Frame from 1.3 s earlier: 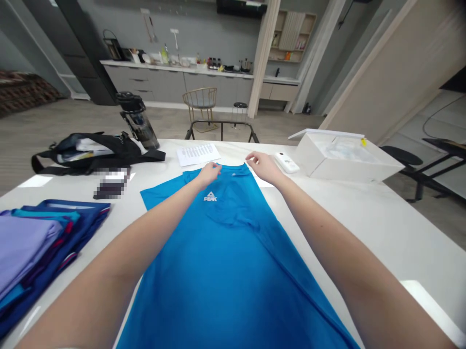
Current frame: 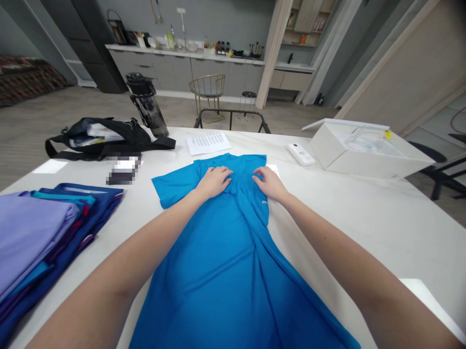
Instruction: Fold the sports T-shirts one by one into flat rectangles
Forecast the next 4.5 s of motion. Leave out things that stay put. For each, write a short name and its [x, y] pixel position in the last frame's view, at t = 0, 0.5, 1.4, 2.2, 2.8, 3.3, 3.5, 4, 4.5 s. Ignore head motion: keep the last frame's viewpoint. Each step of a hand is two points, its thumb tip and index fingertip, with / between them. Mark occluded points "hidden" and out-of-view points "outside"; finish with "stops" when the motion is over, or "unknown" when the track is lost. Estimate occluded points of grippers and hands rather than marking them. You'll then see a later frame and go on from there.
bright blue T-shirt: [227, 238] [229, 290] outside [224, 347] [223, 347] [224, 333] [225, 334] [224, 327] [222, 283]
left hand: [231, 179]/[234, 173] [263, 262]/[267, 248] outside/[267, 347] outside outside outside outside outside [227, 221]/[229, 213]
right hand: [255, 176]/[253, 173] [286, 273]/[291, 268] unknown

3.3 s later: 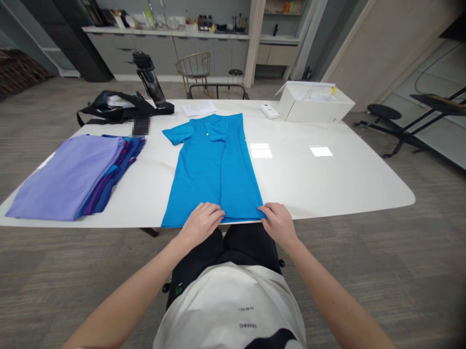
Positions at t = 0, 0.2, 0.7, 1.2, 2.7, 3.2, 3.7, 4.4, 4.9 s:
bright blue T-shirt: [213, 167] [213, 168] [212, 166] [214, 174] [210, 160] [221, 165] [224, 166] stops
left hand: [222, 217]/[224, 216] [225, 224]/[225, 224] [217, 206]/[221, 204] [215, 144]/[216, 142] [166, 114]/[165, 120] [215, 103]/[216, 108] [210, 120]/[208, 121] [215, 114]/[213, 112] [218, 134]/[218, 134]
right hand: [264, 214]/[256, 209] [263, 220]/[258, 215] [259, 202]/[259, 207] [227, 137]/[226, 138] [192, 118]/[192, 119] [232, 115]/[232, 119] [231, 130]/[235, 133] [239, 119]/[241, 118] [229, 134]/[227, 133]

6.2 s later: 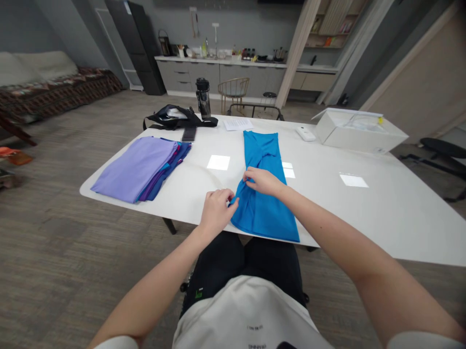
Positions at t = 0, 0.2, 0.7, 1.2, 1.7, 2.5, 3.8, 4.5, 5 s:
bright blue T-shirt: [264, 186] [267, 181] [268, 182] [269, 181] [269, 181] [269, 180] [269, 171] [266, 158] [263, 150]
left hand: [235, 199]/[234, 202] [271, 214]/[273, 213] [258, 233]/[258, 229] [249, 227]/[254, 224] [242, 230]/[249, 224] [251, 218]/[264, 211] [250, 188]/[256, 189] [260, 146]/[258, 147] [254, 129]/[254, 129]
right hand: [248, 183]/[244, 183] [274, 189]/[270, 188] [281, 217]/[287, 221] [283, 225]/[288, 230] [278, 227]/[281, 231] [278, 221]/[273, 215] [301, 196]/[294, 199] [279, 151]/[282, 157] [273, 132]/[273, 134]

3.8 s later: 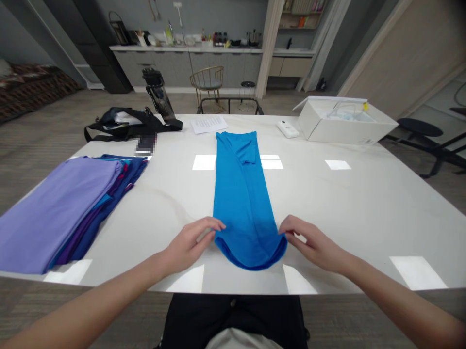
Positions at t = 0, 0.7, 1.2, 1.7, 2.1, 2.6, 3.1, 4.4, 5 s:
bright blue T-shirt: [242, 194] [241, 171] [239, 155] [238, 155] [238, 157] [238, 157] [238, 157] [238, 157] [240, 165]
left hand: [214, 232]/[222, 232] [231, 156]/[230, 156] [226, 130]/[226, 129] [222, 129]/[222, 120] [237, 138]/[236, 133] [237, 139]/[240, 134] [233, 147]/[237, 139] [224, 181]/[224, 172] [210, 192]/[215, 192]
right hand: [286, 234]/[278, 236] [257, 158]/[261, 164] [249, 131]/[250, 134] [250, 131]/[252, 128] [237, 136]/[240, 132] [241, 137]/[241, 132] [246, 143]/[249, 138] [261, 180]/[260, 170] [273, 193]/[268, 194]

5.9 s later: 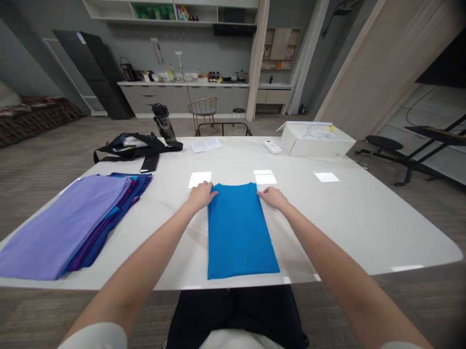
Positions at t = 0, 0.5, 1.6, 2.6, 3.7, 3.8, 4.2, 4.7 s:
bright blue T-shirt: [240, 229] [238, 232] [340, 202] [347, 196] stops
lavender printed T-shirt: [64, 220] [64, 220] [64, 220] [64, 220] [64, 220] [95, 214] [93, 214] [179, 190]
left hand: [216, 192]/[213, 188] [222, 192]/[222, 189] [320, 172]/[319, 167] [370, 252]/[371, 244] [79, 218]/[81, 215] [77, 219]/[81, 218] [72, 211]/[79, 211] [205, 173]/[207, 177]
right hand: [257, 194]/[263, 196] [254, 193]/[257, 193] [342, 174]/[346, 173] [389, 218]/[390, 213] [103, 202]/[102, 200] [99, 203]/[101, 202] [102, 198]/[104, 200] [215, 166]/[215, 169]

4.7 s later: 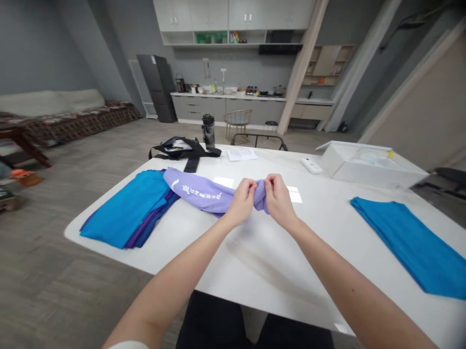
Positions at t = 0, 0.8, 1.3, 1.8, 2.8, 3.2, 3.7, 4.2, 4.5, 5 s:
lavender printed T-shirt: [215, 194] [288, 218] [294, 221] [285, 216] [263, 204] [261, 206] [261, 199] [266, 196] [267, 197] [265, 200]
left hand: [254, 185]/[256, 189] [263, 220]/[271, 213] [256, 194]/[255, 194] [256, 202]/[252, 199] [216, 183]/[213, 182] [236, 182]/[232, 181] [242, 165]/[241, 165] [257, 176]/[255, 172] [247, 178]/[241, 173] [236, 175]/[230, 172]
right hand: [267, 180]/[265, 183] [331, 218]/[328, 219] [260, 200]/[261, 204] [302, 188]/[307, 189] [331, 206]/[329, 207] [284, 191]/[285, 186] [292, 172]/[292, 174] [291, 179]/[296, 176] [315, 189]/[317, 186] [326, 184]/[325, 186]

